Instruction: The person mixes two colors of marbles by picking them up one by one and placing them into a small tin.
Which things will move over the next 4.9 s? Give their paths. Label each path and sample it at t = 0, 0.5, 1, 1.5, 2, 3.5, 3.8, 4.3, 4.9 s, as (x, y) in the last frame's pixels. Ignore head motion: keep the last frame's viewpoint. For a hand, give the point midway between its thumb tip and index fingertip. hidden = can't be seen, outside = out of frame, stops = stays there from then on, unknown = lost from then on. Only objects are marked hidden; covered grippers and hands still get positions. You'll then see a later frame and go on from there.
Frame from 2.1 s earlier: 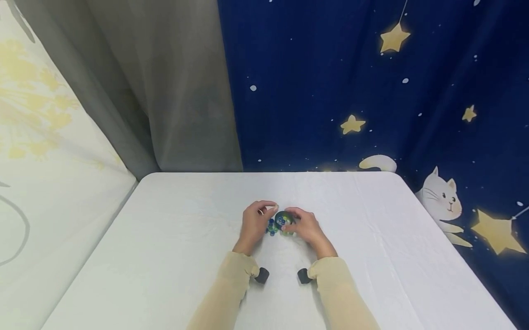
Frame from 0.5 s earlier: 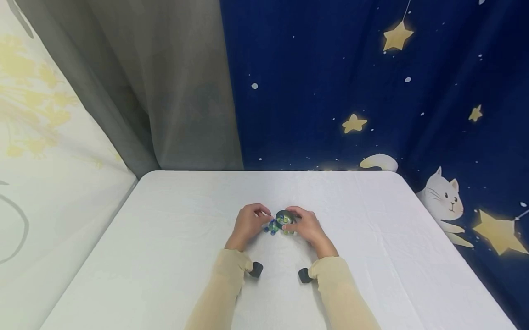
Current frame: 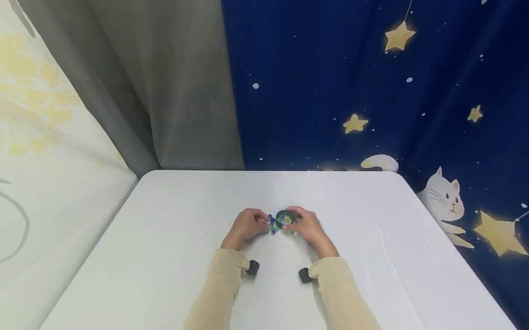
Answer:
blue glass marble: (267, 229) (269, 232) (269, 232) (268, 230) (269, 226) (278, 212) (281, 212) hidden hidden
left hand: (264, 225) (266, 234) (264, 235) (263, 231) (263, 225) (274, 213) (276, 213) (276, 215) (265, 214)

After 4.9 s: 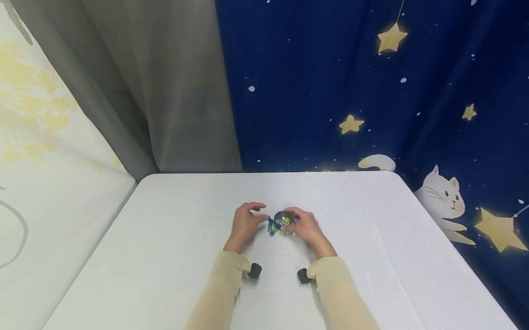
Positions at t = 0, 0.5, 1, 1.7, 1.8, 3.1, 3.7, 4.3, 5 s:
green glass marble: hidden (263, 218) (263, 218) (264, 218) (264, 218) (266, 210) (270, 206) (274, 207) hidden
left hand: (262, 212) (262, 217) (261, 220) (259, 219) (259, 220) (262, 210) (266, 206) (270, 207) (272, 207)

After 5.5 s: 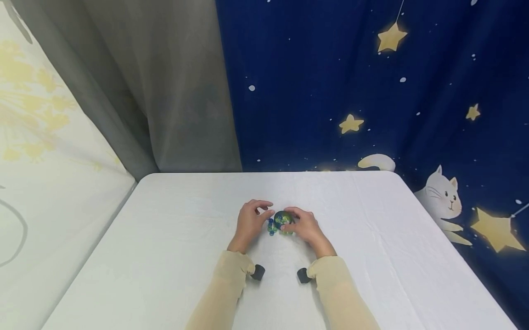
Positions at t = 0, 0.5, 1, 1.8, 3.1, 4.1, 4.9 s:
green glass marble: (269, 229) (269, 229) (269, 229) (270, 230) (269, 223) (272, 215) (274, 208)
left hand: (268, 208) (265, 217) (265, 228) (266, 232) (264, 225) (267, 215) (270, 209)

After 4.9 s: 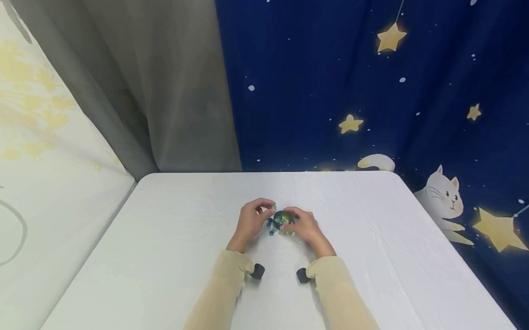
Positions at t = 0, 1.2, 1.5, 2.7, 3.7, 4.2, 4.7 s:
blue glass marble: (271, 233) (271, 233) (271, 233) (270, 233) (269, 231) (270, 227) (269, 221)
left hand: (269, 208) (269, 213) (268, 221) (266, 234) (265, 232) (265, 229) (264, 222)

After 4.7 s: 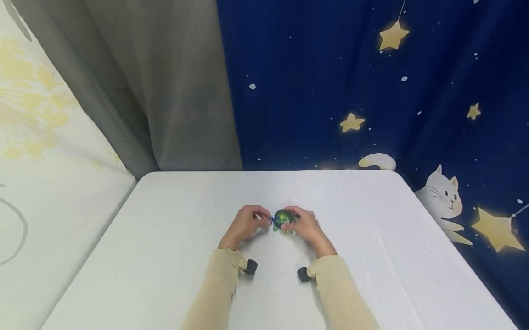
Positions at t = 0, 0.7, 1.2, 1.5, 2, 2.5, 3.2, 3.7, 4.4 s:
blue glass marble: (269, 219) (271, 211) (274, 207) (274, 206) hidden hidden hidden hidden hidden
left hand: (265, 221) (267, 212) (269, 208) (270, 207) (270, 206) (270, 214) (269, 226) (270, 230) (270, 231)

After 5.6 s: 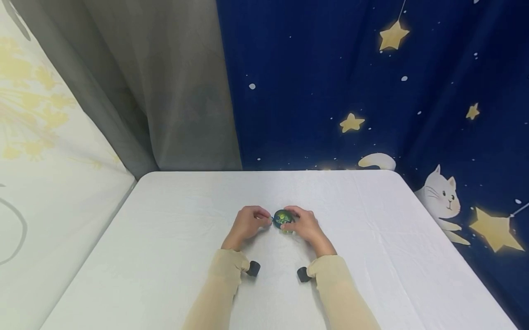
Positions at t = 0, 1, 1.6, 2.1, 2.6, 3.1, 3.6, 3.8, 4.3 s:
green glass marble: (270, 219) (274, 206) hidden hidden hidden hidden hidden hidden hidden
left hand: (265, 220) (269, 207) (271, 208) (270, 209) (267, 214) (268, 221) stops

